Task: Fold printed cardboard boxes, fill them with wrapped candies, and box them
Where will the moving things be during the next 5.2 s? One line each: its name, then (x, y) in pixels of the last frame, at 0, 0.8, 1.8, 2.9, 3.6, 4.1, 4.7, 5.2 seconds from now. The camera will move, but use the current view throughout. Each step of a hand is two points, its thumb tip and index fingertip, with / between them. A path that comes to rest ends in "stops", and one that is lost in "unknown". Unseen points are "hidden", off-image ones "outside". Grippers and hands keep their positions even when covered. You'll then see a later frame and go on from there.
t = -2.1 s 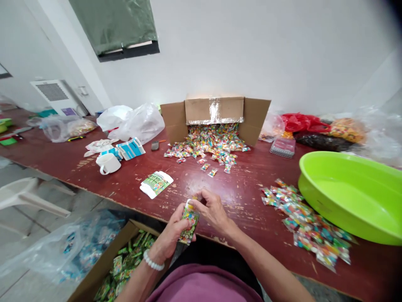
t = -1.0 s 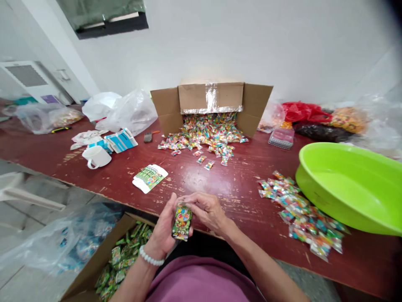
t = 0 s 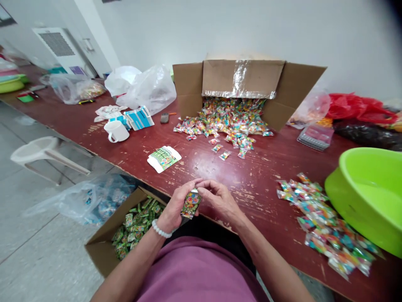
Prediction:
small green printed box: (164, 158) (164, 158) (164, 158) (164, 157) (196, 193) (199, 194) (207, 189) (204, 197)
left hand: (196, 183)/(203, 179) (190, 186)/(196, 180) (168, 163)/(162, 159) (171, 166)/(164, 160) (200, 197)/(202, 194) (206, 206)/(209, 205) (206, 193)/(196, 174) (205, 188)/(207, 187)
right hand: (197, 190)/(195, 192) (181, 228)/(186, 186) (208, 191)/(205, 187) (207, 192)/(204, 188) (205, 181)/(203, 180) (205, 191)/(203, 178) (213, 183)/(217, 174) (210, 185)/(210, 180)

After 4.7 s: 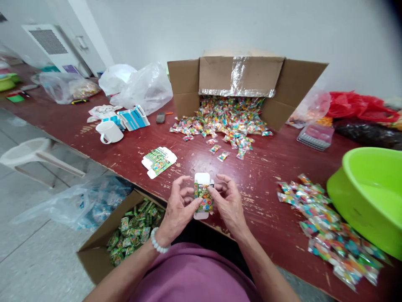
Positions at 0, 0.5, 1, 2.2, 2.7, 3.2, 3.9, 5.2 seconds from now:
small green printed box: (202, 197) (199, 205) (195, 209) (196, 206) (193, 212) (165, 248) (186, 211) (183, 215)
colorful wrapped candy: (223, 156) (223, 156) (223, 156) (223, 156) (223, 156) (220, 159) (196, 194) hidden
left hand: (203, 199)/(192, 178) (201, 194)/(203, 192) (196, 186)/(207, 187) (199, 187)/(207, 185) (198, 197)/(200, 193) (168, 251)/(174, 241) (194, 212)/(197, 199) (186, 191)/(199, 197)
right hand: (210, 188)/(214, 178) (207, 190)/(207, 185) (203, 193)/(203, 198) (203, 192)/(206, 197) (213, 170)/(210, 168) (220, 156)/(218, 157) (200, 188)/(199, 185) (188, 199)/(186, 200)

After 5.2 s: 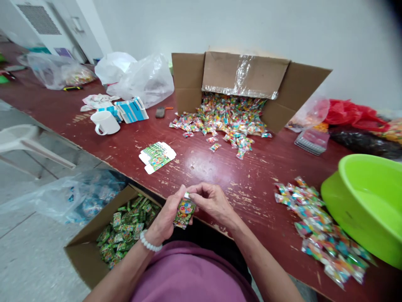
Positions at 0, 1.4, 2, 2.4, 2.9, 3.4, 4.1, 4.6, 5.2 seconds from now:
small green printed box: (158, 157) (165, 168) (189, 210) (189, 203) (192, 207) (192, 220) (191, 199) (193, 203) (190, 210)
left hand: (186, 188)/(199, 195) (161, 173)/(156, 177) (184, 216)/(206, 213) (195, 218)/(207, 204) (196, 212)/(201, 222) (202, 234)/(206, 224) (204, 204)/(202, 200) (195, 197)/(193, 188) (189, 189)/(199, 191)
right hand: (189, 196)/(186, 197) (202, 188)/(202, 184) (190, 200)/(191, 179) (195, 201)/(194, 182) (195, 205)/(195, 197) (201, 216)/(199, 213) (200, 193)/(202, 198) (201, 189)/(200, 190) (197, 191)/(194, 192)

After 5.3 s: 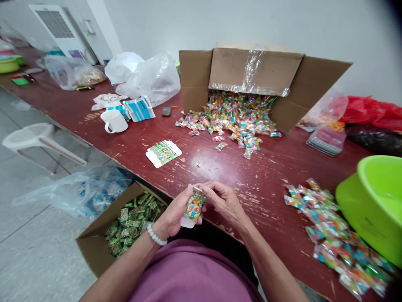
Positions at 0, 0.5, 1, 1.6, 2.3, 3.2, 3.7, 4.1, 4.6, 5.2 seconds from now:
small green printed box: (193, 206) (195, 206) (191, 206) (179, 192) (195, 197) (194, 201) stops
colorful wrapped candy: (221, 146) (221, 146) (221, 146) (217, 148) (205, 180) (205, 187) (205, 187) (206, 186) (206, 187) (211, 184)
left hand: (193, 185)/(205, 189) (193, 184)/(208, 203) (190, 182)/(207, 192) (185, 186)/(178, 175) (195, 202)/(194, 187) (198, 209)/(204, 192) (198, 210)/(203, 194) stops
right hand: (202, 190)/(199, 194) (201, 189)/(200, 191) (198, 197)/(193, 200) (216, 149)/(215, 146) (208, 177)/(210, 181) (210, 183)/(210, 184) (210, 182)/(211, 185) (211, 181)/(212, 183) (211, 183)/(212, 184) (218, 180)/(218, 182)

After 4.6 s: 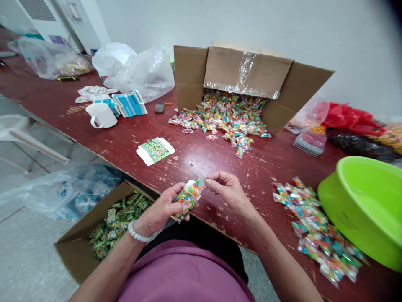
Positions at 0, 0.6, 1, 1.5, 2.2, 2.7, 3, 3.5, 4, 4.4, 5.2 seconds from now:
small green printed box: (186, 201) (186, 202) (182, 197) (180, 194) (191, 206) (198, 210) (193, 207) (190, 213) (184, 213) (181, 213) hidden
colorful wrapped candy: (239, 153) (239, 153) (239, 153) (240, 151) (210, 187) (208, 198) hidden hidden hidden hidden hidden
left hand: (192, 209)/(197, 193) (192, 209)/(196, 195) (191, 200)/(191, 189) (189, 197)/(189, 188) (200, 212)/(203, 198) (205, 216)/(206, 203) (195, 192)/(196, 192) (197, 198)/(199, 198) (187, 187)/(199, 190) (186, 189)/(196, 190) (155, 160)/(151, 149)
right hand: (205, 181)/(206, 183) (211, 178)/(212, 180) (292, 172)/(293, 170) (237, 153)/(235, 152) (214, 180)/(212, 184) (207, 190)/(209, 193) (204, 193)/(205, 198) (199, 203)/(200, 193) (191, 202)/(191, 202) (188, 200)/(187, 202) (198, 194)/(196, 193)

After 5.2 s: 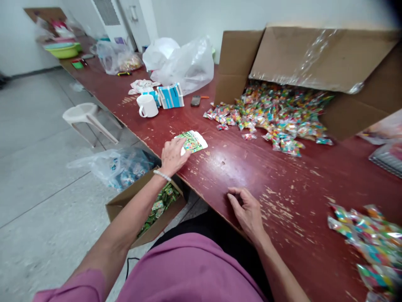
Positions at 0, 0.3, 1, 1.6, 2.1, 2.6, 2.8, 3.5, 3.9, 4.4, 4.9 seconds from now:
small green printed box: (190, 143) (192, 141) (220, 203) (217, 202) (226, 195) (226, 207) (226, 207) (222, 209) (224, 208) (217, 194) (215, 205)
colorful wrapped candy: hidden hidden hidden hidden hidden hidden hidden hidden hidden (288, 143) (249, 157)
left hand: (190, 151)/(186, 139) (194, 149)/(188, 143) (226, 218)/(236, 218) (235, 210)/(231, 209) (227, 198)/(223, 176) (232, 200)/(226, 192) (233, 201)/(227, 194) (226, 186)/(236, 204) (227, 187)/(237, 204) (223, 186)/(223, 184) (217, 194)/(212, 186)
right hand: (230, 194)/(227, 192) (231, 193)/(228, 191) (228, 188)/(226, 185) (226, 197)/(219, 190) (235, 186)/(239, 177) (234, 189)/(230, 194) (235, 190)/(233, 180) (232, 194)/(230, 194) (235, 192)/(231, 195) (278, 150)/(286, 140) (255, 161)/(252, 158)

